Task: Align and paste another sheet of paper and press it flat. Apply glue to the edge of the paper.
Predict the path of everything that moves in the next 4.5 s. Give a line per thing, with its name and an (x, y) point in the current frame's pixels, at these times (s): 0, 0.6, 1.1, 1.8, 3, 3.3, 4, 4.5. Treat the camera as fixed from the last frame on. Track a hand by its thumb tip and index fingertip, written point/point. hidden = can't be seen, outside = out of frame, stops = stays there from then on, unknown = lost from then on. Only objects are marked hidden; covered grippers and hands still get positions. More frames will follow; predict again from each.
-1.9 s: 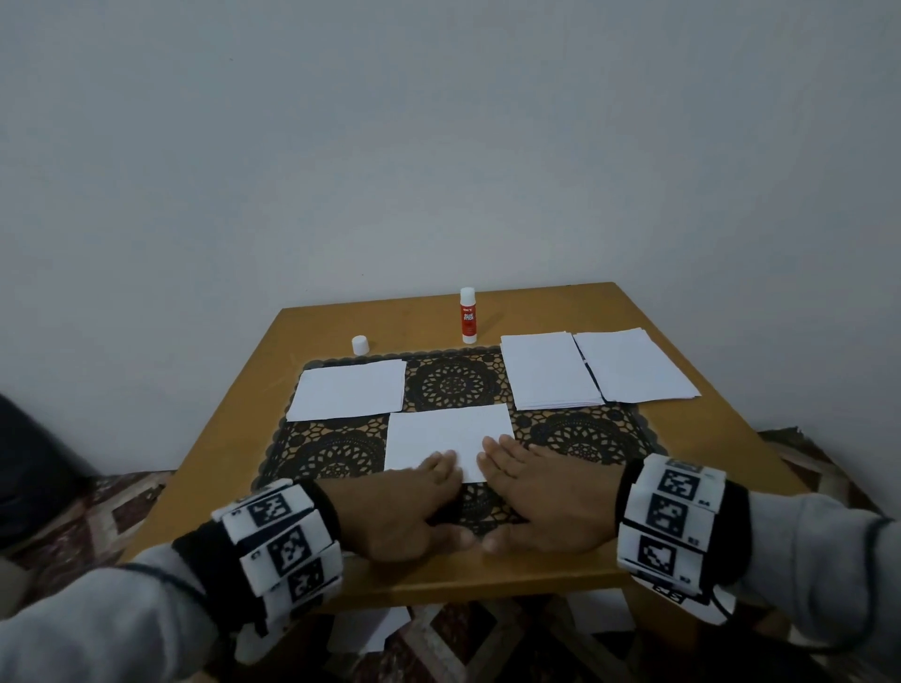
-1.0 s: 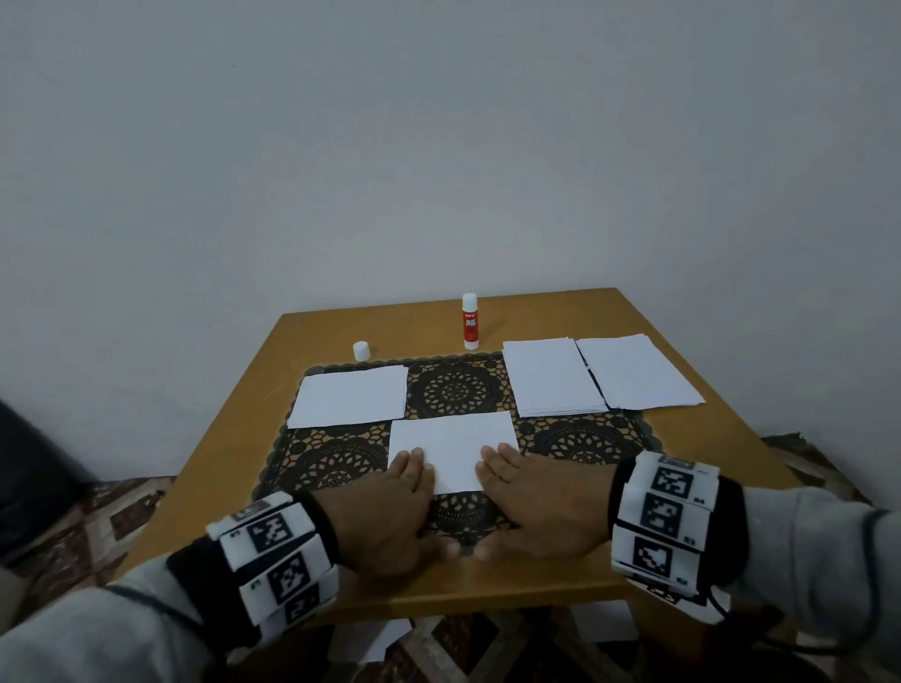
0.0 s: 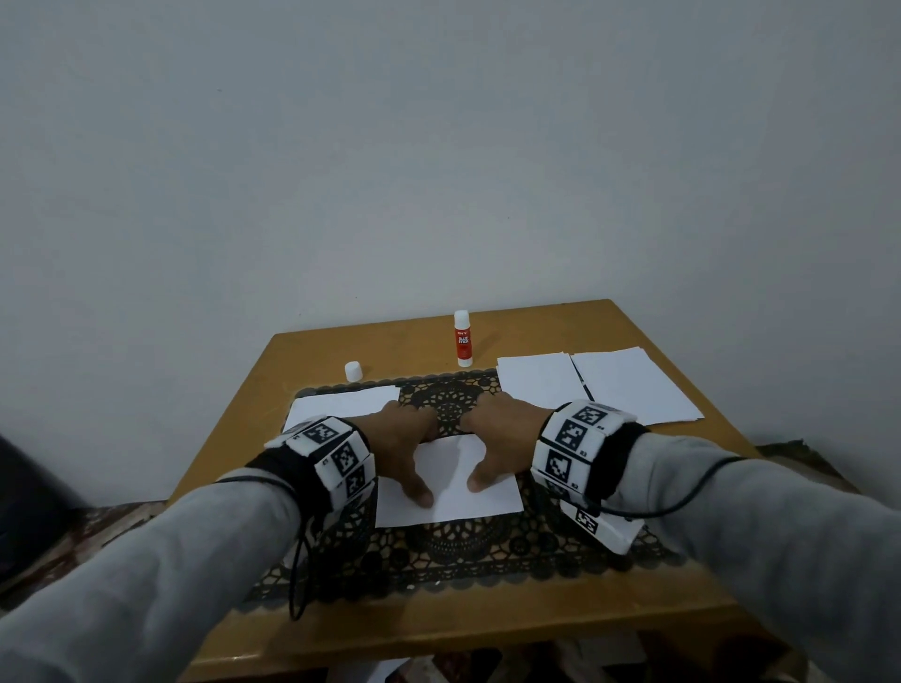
glued white paper sheet: (448, 479) (448, 483) (446, 452) (353, 401) (337, 418) stops
white paper sheet: (541, 382) (541, 382) (541, 382) (541, 382) (541, 382) (541, 382) (552, 397) (492, 461)
left hand: (433, 502)/(431, 441) (435, 502)/(436, 442) (416, 441)/(410, 400) (316, 394)/(318, 376) (502, 404)/(504, 383) (558, 421)/(550, 391) (531, 404)/(532, 409) (417, 451)/(434, 463)
right hand: (469, 486)/(481, 444) (467, 488)/(467, 436) (467, 435)/(471, 409) (400, 390)/(410, 393) (570, 378)/(572, 384) (565, 384)/(568, 387) (573, 382)/(574, 388) (571, 381)/(575, 387)

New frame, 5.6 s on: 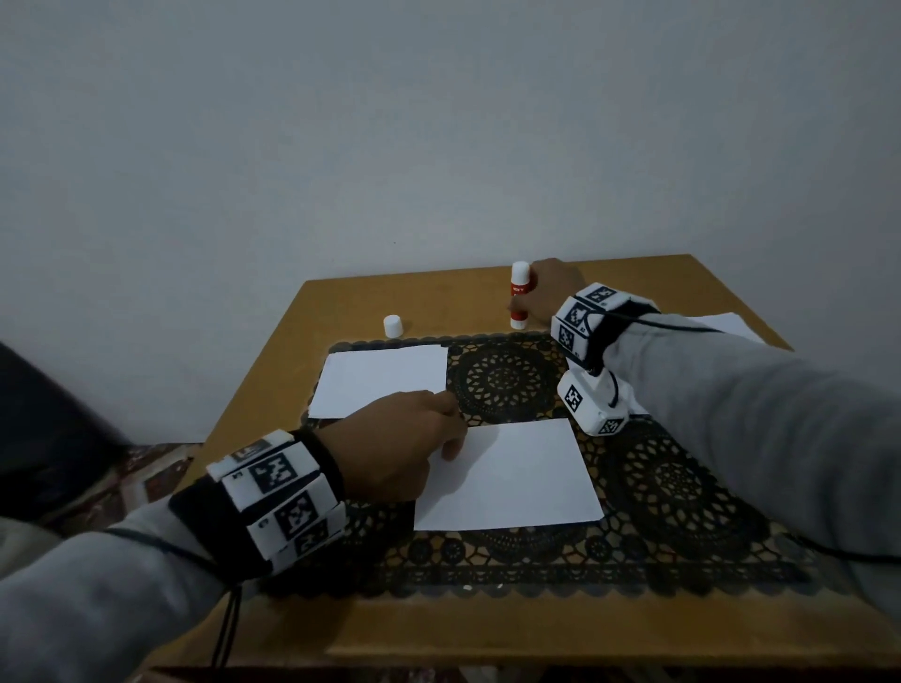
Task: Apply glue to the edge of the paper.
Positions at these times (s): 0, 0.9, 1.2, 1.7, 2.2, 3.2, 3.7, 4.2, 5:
red and white glue stick: (520, 296) (437, 392) (444, 403) (563, 394) (559, 395) (606, 429) (617, 419) (635, 419) (554, 386)
left hand: (415, 458)/(451, 452) (440, 559)/(475, 468) (451, 557)/(477, 467) (466, 497)/(499, 451) (493, 504)/(523, 432) (507, 502)/(500, 424) (508, 493)/(492, 428) (507, 452)/(494, 422) (493, 490)/(495, 415)
right hand: (509, 303)/(524, 297) (415, 407)/(429, 392) (428, 415)/(442, 403) (547, 408)/(562, 397) (542, 404)/(555, 394) (583, 418)/(601, 422) (602, 411)/(603, 411) (625, 408)/(622, 411) (547, 380)/(548, 376)

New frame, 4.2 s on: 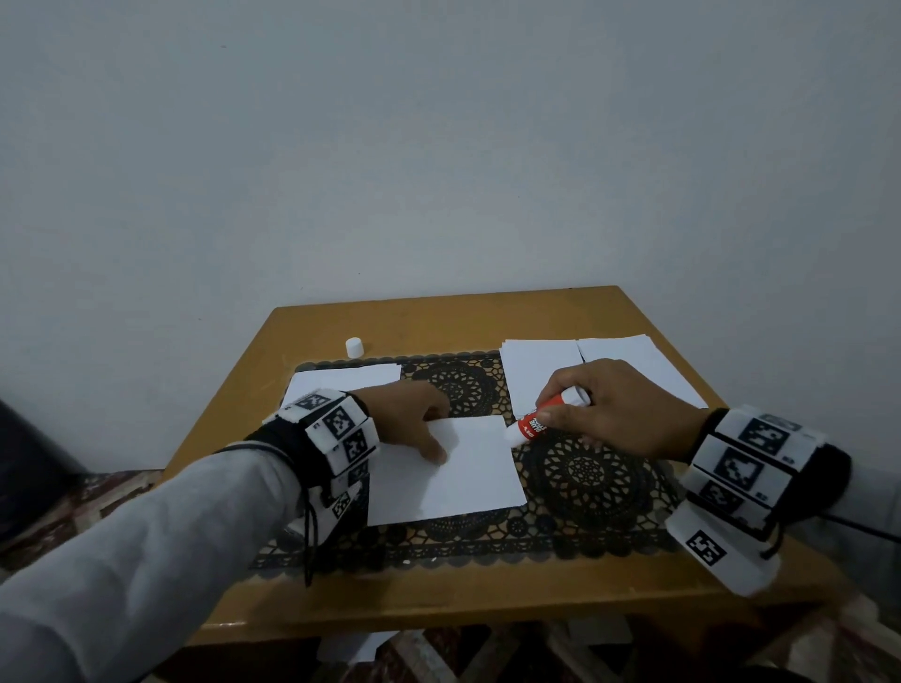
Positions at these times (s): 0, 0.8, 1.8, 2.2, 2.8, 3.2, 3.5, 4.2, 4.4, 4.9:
red and white glue stick: (543, 417) (486, 394) (515, 493) (545, 429) (540, 433) (524, 415) (511, 408) (518, 473) (512, 482) (509, 331)
left hand: (447, 451)/(437, 426) (435, 484)/(440, 422) (440, 479)/(438, 430) (434, 464)/(425, 413) (405, 414)/(462, 396) (395, 453)/(398, 432) (408, 473)/(397, 447) (426, 477)/(443, 455) (426, 478)/(444, 456) (437, 497)/(444, 464)
right hand: (535, 407)/(534, 411) (479, 389)/(483, 387) (504, 487)/(492, 477) (538, 419)/(530, 421) (531, 423)/(524, 427) (514, 407)/(518, 416) (498, 402)/(505, 408) (497, 468)/(508, 467) (502, 462)/(520, 459) (517, 337)/(508, 344)

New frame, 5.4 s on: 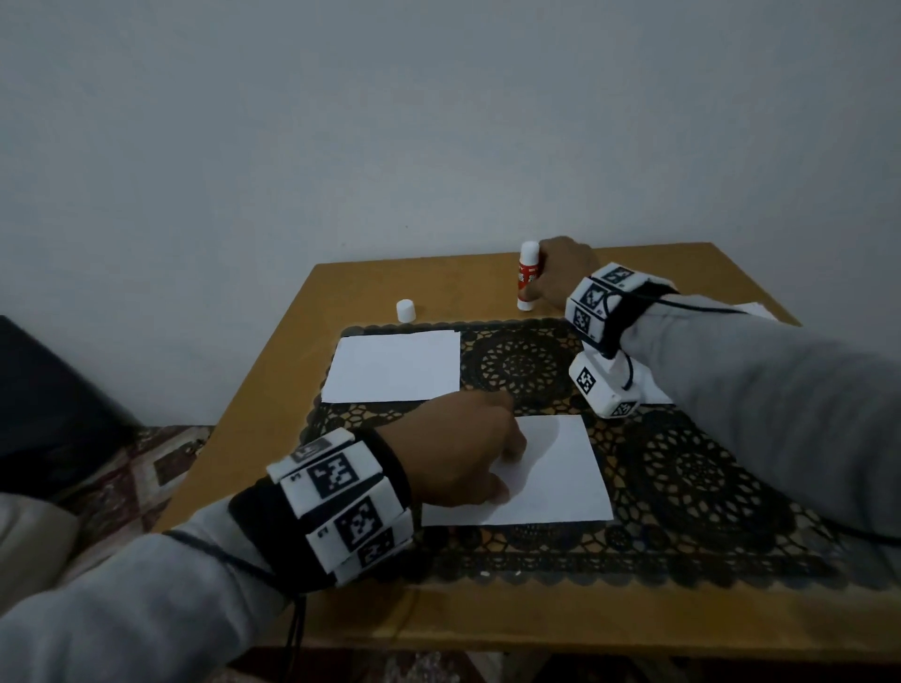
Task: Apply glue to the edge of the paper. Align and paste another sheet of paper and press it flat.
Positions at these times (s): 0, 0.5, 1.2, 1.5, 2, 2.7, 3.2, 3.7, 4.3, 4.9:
white paper sheet: (648, 386) (648, 386) (648, 386) (672, 358) (690, 354) (682, 315) (559, 469) (530, 486) stops
left hand: (515, 493)/(521, 458) (511, 492)/(519, 454) (513, 492)/(523, 454) (513, 491)/(522, 454) (522, 481)/(525, 447) (513, 416)/(510, 390) (440, 412)/(438, 431) (434, 438)/(423, 456) (438, 452)/(427, 459) (477, 513)/(479, 425)
right hand: (520, 303)/(532, 276) (556, 298)/(567, 273) (648, 398)/(630, 368) (649, 377)/(663, 380) (662, 370)/(687, 364) (658, 282)/(684, 290) (595, 425)/(630, 434) (571, 448)/(617, 452) (567, 456)/(614, 454) (531, 617)/(516, 480)

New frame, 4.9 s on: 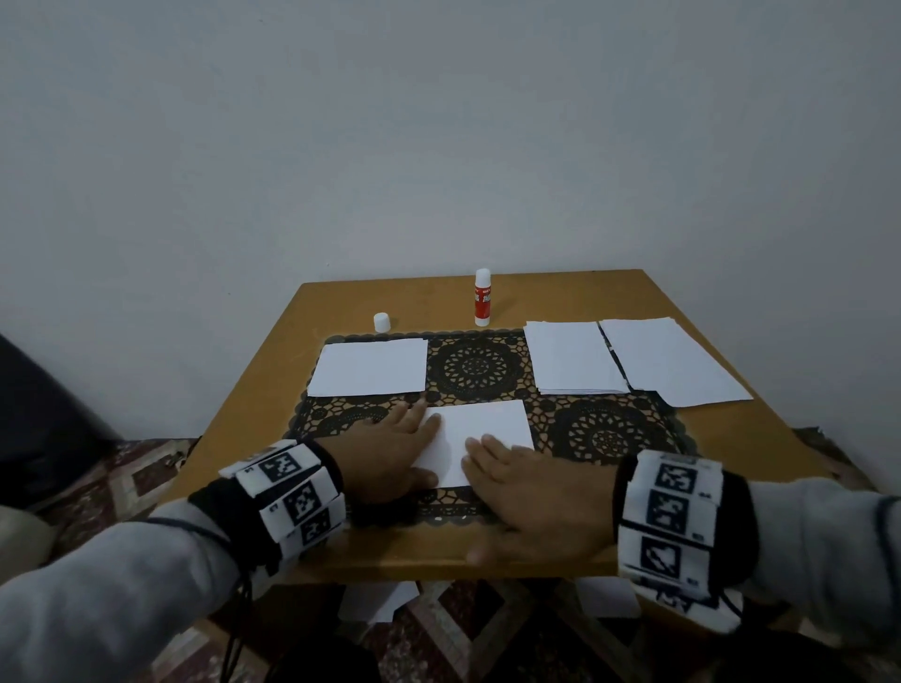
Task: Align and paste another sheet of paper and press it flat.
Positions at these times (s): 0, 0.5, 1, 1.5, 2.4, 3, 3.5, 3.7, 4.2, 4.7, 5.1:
white paper sheet: (465, 439) (465, 439) (465, 439) (465, 439) (465, 439) (465, 439) (465, 439) (465, 441) (464, 445) (452, 414) (393, 343)
left hand: (436, 478)/(440, 412) (434, 478)/(438, 413) (436, 479)/(439, 412) (491, 498)/(507, 447) (458, 559)/(437, 472) (454, 456)/(447, 398) (446, 458)/(427, 398) (446, 457)/(421, 406) (432, 427)/(420, 403) (408, 380)/(403, 380) (342, 356)/(332, 342)
right hand: (472, 545)/(468, 451) (507, 511)/(507, 422) (461, 513)/(460, 435) (516, 464)/(504, 413) (519, 468)/(500, 410) (512, 480)/(505, 432) (500, 494)/(515, 474) (513, 483)/(525, 464) (518, 461)/(530, 448) (516, 402)/(529, 409) (445, 357)/(449, 357)

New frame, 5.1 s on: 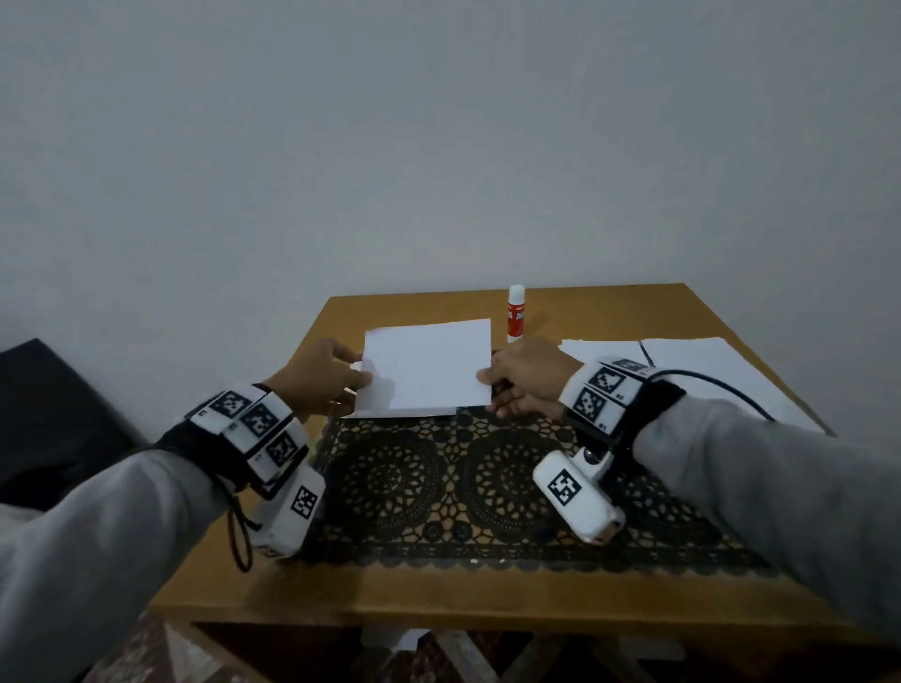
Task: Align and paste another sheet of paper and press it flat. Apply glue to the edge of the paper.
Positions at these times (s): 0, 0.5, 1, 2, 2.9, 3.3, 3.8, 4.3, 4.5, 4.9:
red and white glue stick: (515, 313) (515, 313) (515, 313) (515, 313) (515, 313) (515, 313) (516, 314) (496, 366) (480, 392) (462, 413)
white paper sheet: (425, 366) (402, 385) stops
white paper sheet: (605, 351) (605, 351) (605, 351) (632, 380) (610, 404) (512, 473) stops
left hand: (370, 377)/(361, 362) (360, 393)/(348, 391) (364, 377)/(355, 376) (621, 398)/(623, 401) (528, 392)/(544, 396) (428, 439)/(456, 449) (437, 449)/(471, 451) (470, 519)/(474, 474) (479, 534)/(481, 473) (476, 520)/(477, 488)
right hand: (479, 380)/(483, 380) (447, 374)/(465, 382) (496, 360)/(499, 369) (654, 351)/(661, 361) (664, 337)/(672, 350) (598, 343)/(600, 342) (507, 325)/(517, 320) (480, 366)/(500, 370) (456, 397)/(470, 389) (447, 416)/(461, 409)

